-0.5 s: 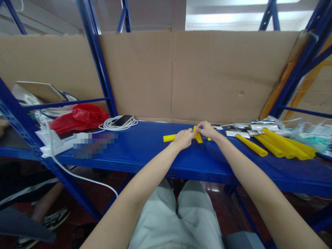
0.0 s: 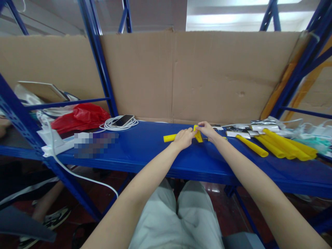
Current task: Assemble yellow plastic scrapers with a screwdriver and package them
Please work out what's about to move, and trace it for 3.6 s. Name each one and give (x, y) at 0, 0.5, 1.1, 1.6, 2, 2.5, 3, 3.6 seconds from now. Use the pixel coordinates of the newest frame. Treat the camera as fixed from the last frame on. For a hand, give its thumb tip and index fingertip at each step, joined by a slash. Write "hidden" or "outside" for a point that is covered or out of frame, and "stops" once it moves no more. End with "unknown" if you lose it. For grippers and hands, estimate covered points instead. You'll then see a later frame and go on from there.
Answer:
left hand: (193, 136)/(197, 132) (192, 136)/(196, 131) (188, 132)/(190, 129) (188, 133)/(190, 126) stops
right hand: (196, 127)/(197, 124) (195, 127)/(196, 124) (190, 131)/(189, 132) (190, 132)/(188, 133) (189, 133)/(188, 134) (190, 130)/(189, 131) (200, 126)/(198, 127) (225, 136)/(221, 132)

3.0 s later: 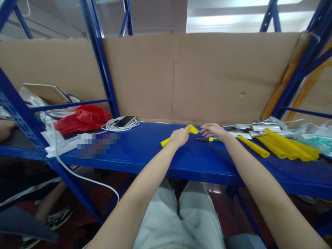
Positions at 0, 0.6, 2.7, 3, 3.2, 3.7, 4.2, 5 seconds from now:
right hand: (201, 127)/(199, 128) (226, 136)/(221, 132) (222, 134)/(218, 131) (222, 134)/(217, 133) stops

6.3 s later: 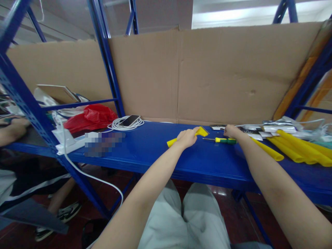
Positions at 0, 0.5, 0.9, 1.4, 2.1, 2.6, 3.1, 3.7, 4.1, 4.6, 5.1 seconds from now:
yellow plastic scraper: (187, 137) (182, 133) (182, 139) (183, 139) (184, 139) (182, 139) (181, 139) stops
green and yellow screwdriver: (221, 140) (221, 140) (221, 140) (221, 140) (221, 140) (221, 140) (218, 139) (211, 124) (209, 125) stops
left hand: (195, 136)/(199, 127) (187, 125)/(187, 122) (190, 131)/(189, 129) (192, 133)/(192, 130) (192, 132)/(192, 129) (188, 130)/(188, 127) (186, 130)/(185, 127) (186, 131)/(185, 129) (186, 133)/(187, 130) stops
right hand: (225, 134)/(224, 134) (223, 126)/(221, 128) (197, 127)/(196, 128) (196, 128)/(196, 129) (196, 127)/(197, 124) (214, 133)/(216, 129) (225, 141)/(222, 138) (215, 124)/(215, 120) (211, 125)/(211, 121) (211, 125)/(211, 121) (208, 120)/(211, 124)

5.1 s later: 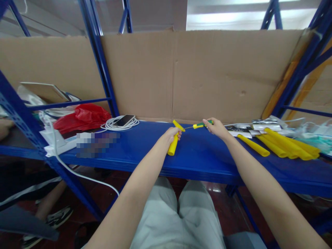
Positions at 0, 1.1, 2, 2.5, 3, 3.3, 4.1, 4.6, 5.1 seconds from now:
right hand: (202, 120)/(205, 124) (197, 124)/(204, 124) stops

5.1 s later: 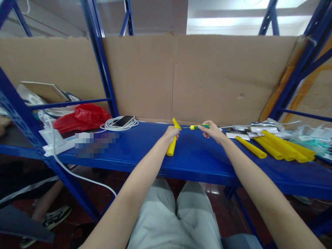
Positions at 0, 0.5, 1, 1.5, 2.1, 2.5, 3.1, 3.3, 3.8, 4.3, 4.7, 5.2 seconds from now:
right hand: (197, 125)/(203, 125) (195, 127)/(202, 125) (194, 129)/(202, 127) (195, 133)/(202, 127) (194, 129)/(202, 129) (193, 131)/(200, 127) (199, 124)/(203, 134) (196, 125)/(203, 131) (200, 127)/(203, 126) (202, 120)/(202, 124) stops

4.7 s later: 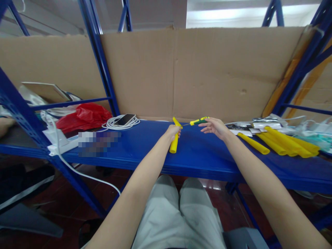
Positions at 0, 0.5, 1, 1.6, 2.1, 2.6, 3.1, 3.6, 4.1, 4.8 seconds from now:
green and yellow screwdriver: (196, 122) (197, 122) (197, 121) (198, 123) (198, 125) (199, 127) (198, 126) (198, 126) (198, 125) (213, 119)
left hand: (182, 128)/(183, 127) (182, 130)/(183, 128) (183, 129)/(183, 128) (184, 128)/(183, 128) (183, 130)/(182, 128) (183, 130)/(183, 129) (183, 130)/(182, 128) (183, 129)/(182, 128) (183, 129)/(183, 128) (172, 128)/(173, 127)
right hand: (203, 120)/(202, 120) (203, 117)/(204, 120) (204, 118)/(202, 117) (204, 117)/(205, 121) (205, 120)/(205, 126) (206, 121)/(208, 128) (206, 121)/(208, 127) (206, 121)/(207, 126) (206, 120)/(207, 126) (223, 115)/(222, 120)

